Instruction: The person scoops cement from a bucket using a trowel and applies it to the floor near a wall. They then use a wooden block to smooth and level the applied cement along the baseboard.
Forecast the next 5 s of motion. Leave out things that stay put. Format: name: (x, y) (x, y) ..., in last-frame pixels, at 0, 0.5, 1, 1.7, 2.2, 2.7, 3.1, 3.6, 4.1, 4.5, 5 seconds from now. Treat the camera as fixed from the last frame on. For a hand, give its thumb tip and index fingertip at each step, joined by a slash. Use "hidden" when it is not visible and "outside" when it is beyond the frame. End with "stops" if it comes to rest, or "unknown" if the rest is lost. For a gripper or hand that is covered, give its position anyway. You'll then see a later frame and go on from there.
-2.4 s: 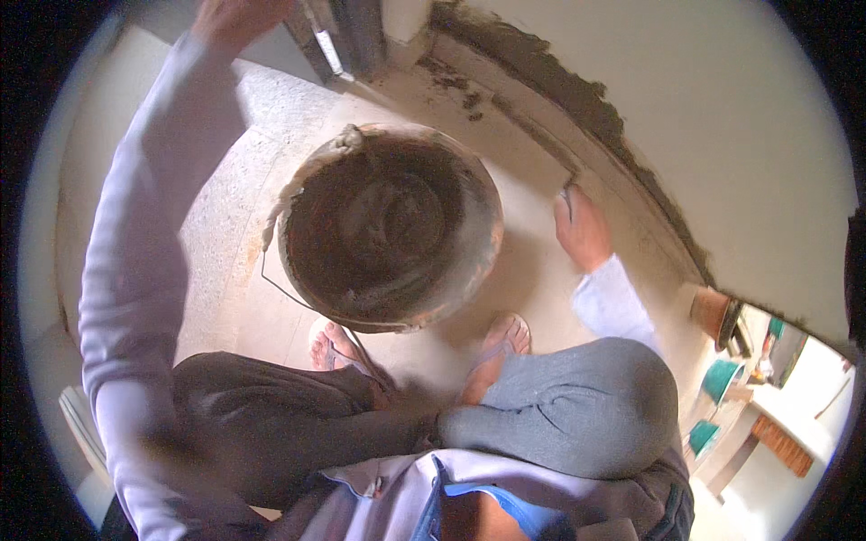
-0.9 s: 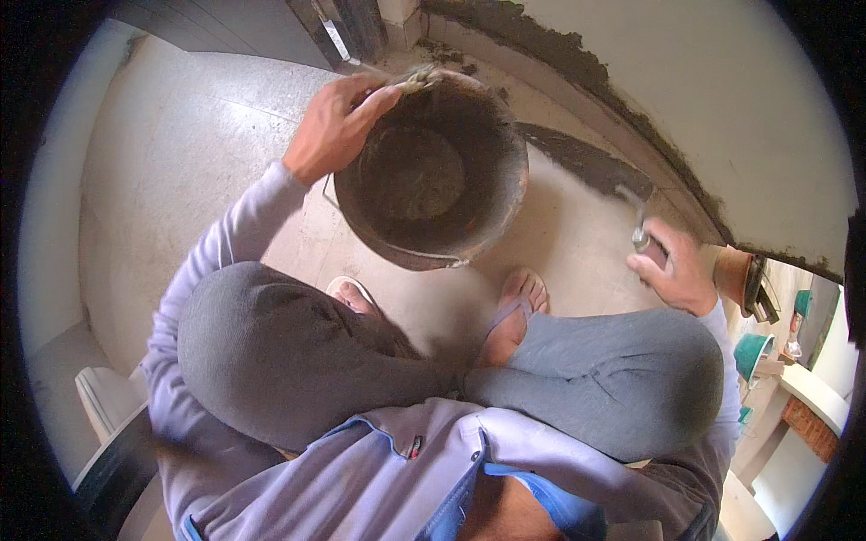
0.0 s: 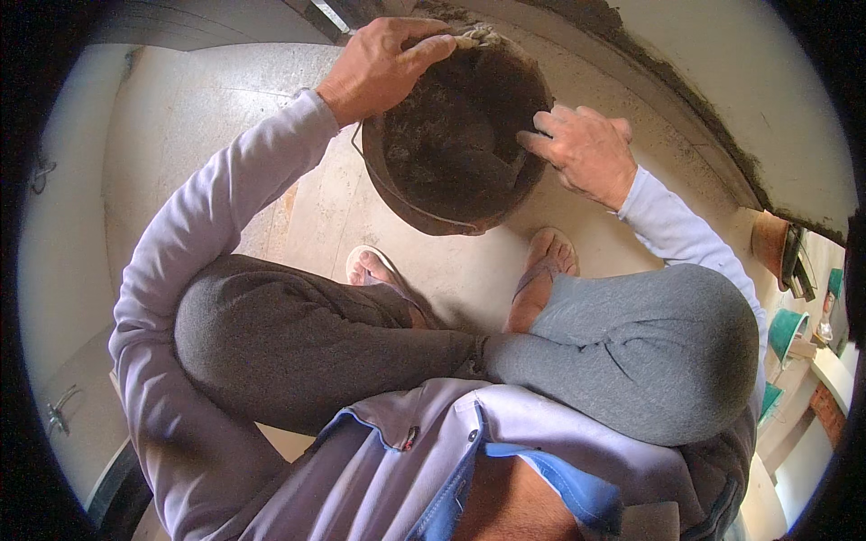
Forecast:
cement bucket with rope handle: (456, 131) (439, 118) (403, 133) stops
pointed masonry trowel: (498, 156) (487, 175) (513, 31) (569, 26) (531, 6) outside (526, 18) (562, 39) (562, 34) (568, 40) (574, 42)
left hand: (450, 43)/(445, 34) (398, 47)/(395, 39) (266, 99)/(267, 63) (350, 269)/(378, 229) (397, 337)/(428, 296) (373, 337)/(393, 303) (373, 342)/(401, 303) (374, 345)/(392, 307) (370, 346)/(402, 313) (371, 355)/(392, 305) (370, 353)/(392, 304)
right hand: (551, 149)/(531, 139) (570, 193)/(559, 181) (542, 86)/(551, 80) (588, 54)/(589, 58) (549, 26)/(560, 29) (569, 25)/(579, 28) (551, 57)/(560, 47) (584, 86)/(591, 80) (581, 81)/(589, 76) (584, 90)/(594, 88) (593, 94)/(600, 92)

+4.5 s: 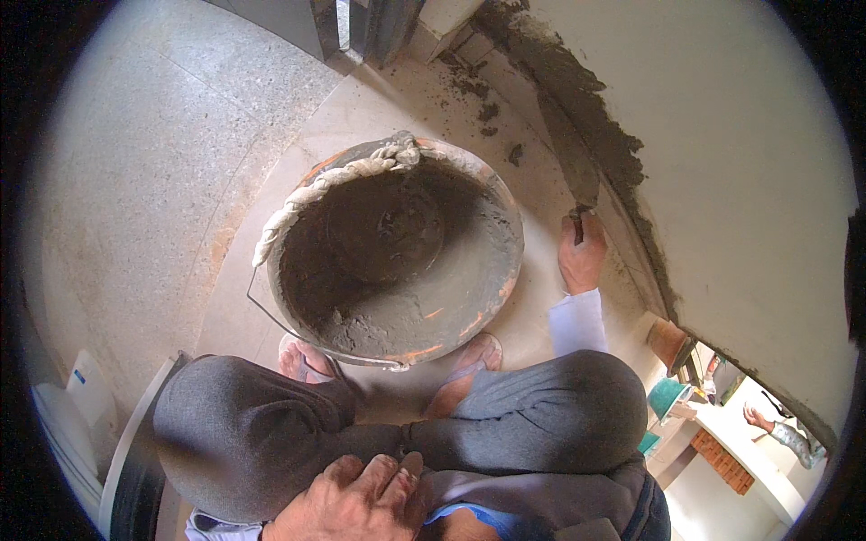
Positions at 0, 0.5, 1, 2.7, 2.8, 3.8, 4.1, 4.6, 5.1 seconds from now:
pointed masonry trowel: (574, 162) (577, 167) (574, 163) (571, 143) (571, 137) (611, 191) (531, 137) (542, 132) (558, 191)
left hand: (400, 520)/(403, 473) (398, 518)/(402, 471) (399, 519)/(400, 474) (399, 520)/(412, 485) (400, 521)/(414, 486) (411, 516)/(437, 484) (407, 508)/(431, 474) (416, 488)/(442, 461) (418, 484)/(446, 456)
right hand: (566, 220)/(574, 218) (572, 227)/(577, 224) (565, 219)/(571, 216) (574, 188)/(582, 174) (568, 187)/(577, 173) (604, 234)/(613, 224) (526, 200)/(539, 189) (534, 193)/(545, 185) (558, 248)/(561, 240)

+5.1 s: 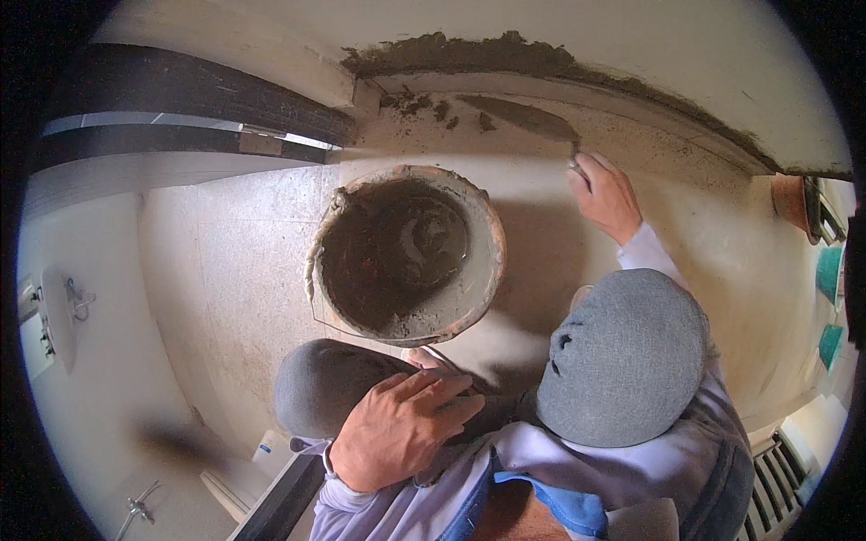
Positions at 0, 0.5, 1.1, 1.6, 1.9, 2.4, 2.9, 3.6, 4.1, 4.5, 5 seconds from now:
pointed masonry trowel: (530, 122) (510, 56) (515, 92) (572, 88) (598, 128) (484, 91) (467, 89) (467, 96) (483, 94) (458, 88) (451, 82)
left hand: (448, 430)/(474, 402) (457, 437)/(473, 407) (445, 437)/(470, 407) (451, 435)/(476, 406) (452, 436)/(474, 407) (444, 448)/(464, 421) (438, 453)/(463, 425) (441, 449)/(460, 423) (442, 453)/(458, 426) (439, 457)/(455, 429) (423, 469)/(451, 441)
right hand: (569, 169)/(573, 159) (552, 116)/(559, 109) (567, 135)/(572, 125) (608, 137)/(612, 125) (632, 181)/(637, 171) (521, 134)/(525, 118) (505, 132)/(512, 118) (499, 133)/(505, 120) (510, 136)/(516, 127) (489, 127)/(499, 118) (483, 122)/(490, 114)

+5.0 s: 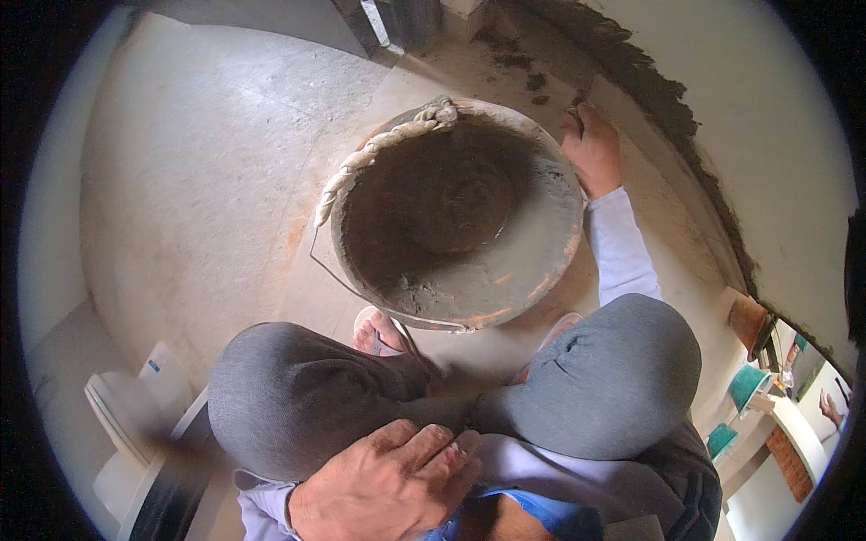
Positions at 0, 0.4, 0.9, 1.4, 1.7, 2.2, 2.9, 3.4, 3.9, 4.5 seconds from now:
pointed masonry trowel: (564, 65) (636, 123) (683, 175) (680, 166) (740, 166) (637, 479) (638, 530) (655, 533) (727, 534) (746, 484)
left hand: (447, 496)/(478, 463) (463, 488)/(491, 459) (490, 472)/(512, 442) (488, 464)/(512, 431) outside outside/(458, 533) outside (748, 540)/(734, 527) (783, 421)/(780, 408) (771, 402)/(772, 392)
right hand: (572, 120)/(578, 116) (632, 174)/(637, 168) (688, 210)/(690, 200) (694, 214)/(697, 205) (734, 237)/(730, 232) (598, 530)/(607, 520) outside outside (731, 532)/(729, 532) (752, 500)/(747, 501)

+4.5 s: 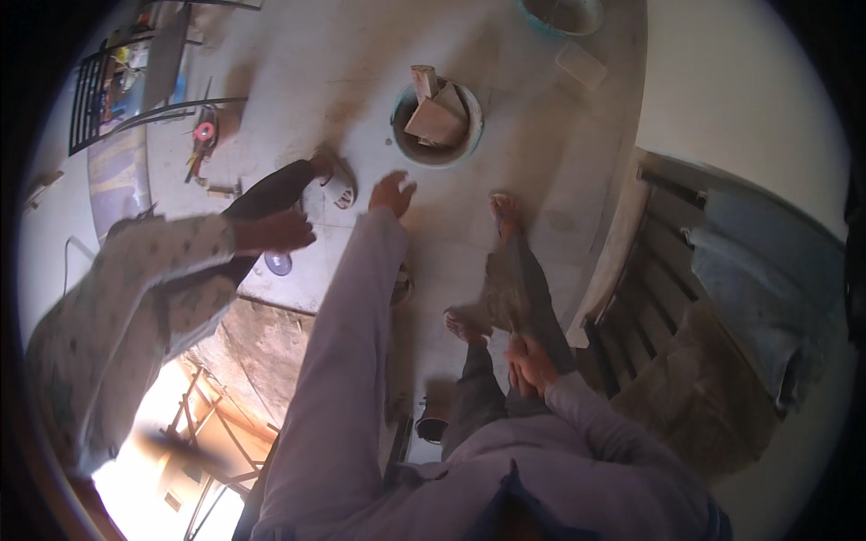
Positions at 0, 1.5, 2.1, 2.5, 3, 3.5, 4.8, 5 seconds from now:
cement bucket with rope handle: (432, 427) (432, 427) (432, 427) (432, 427) (432, 427) (432, 427) (424, 392) (428, 394)
pointed masonry trowel: (509, 300) (554, 338) (461, 443) (445, 485) (441, 439) (423, 405) (412, 356) (412, 367)
flat wooden block: (436, 123) (439, 488) (474, 496) (472, 488) (472, 494) (446, 444) (428, 406) (412, 411)
left hand: (408, 187)/(398, 175) (424, 503)/(421, 495) (476, 506)/(472, 499) (474, 498)/(471, 490) (467, 499)/(465, 497) (438, 449)/(442, 441) (425, 414)/(423, 405) (414, 417)/(411, 411)
right hand: (504, 351)/(509, 349) (567, 365)/(575, 362) (487, 450)/(487, 434) (479, 504)/(478, 495) (462, 447)/(459, 440) (450, 416)/(442, 408) (448, 370)/(439, 359) (445, 377)/(429, 366)

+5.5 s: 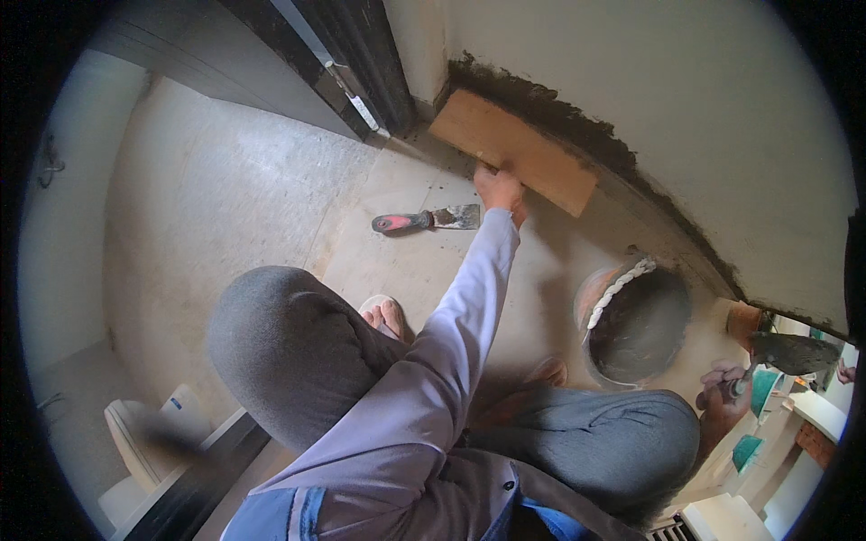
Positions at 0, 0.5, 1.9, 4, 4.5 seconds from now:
pointed masonry trowel: (788, 356) (758, 370) (619, 343) (542, 115) (552, 125)
flat wooden block: (514, 151) (511, 145) (497, 131) (514, 134) (514, 136)
left hand: (510, 155)/(492, 144) (509, 150)/(495, 140) (491, 132)/(476, 127) (519, 146)/(510, 144) (520, 148)/(514, 149)
right hand: (711, 385)/(727, 377) (693, 403)/(702, 406) (657, 363)/(656, 347) (570, 155)/(578, 144) (583, 166)/(591, 158)

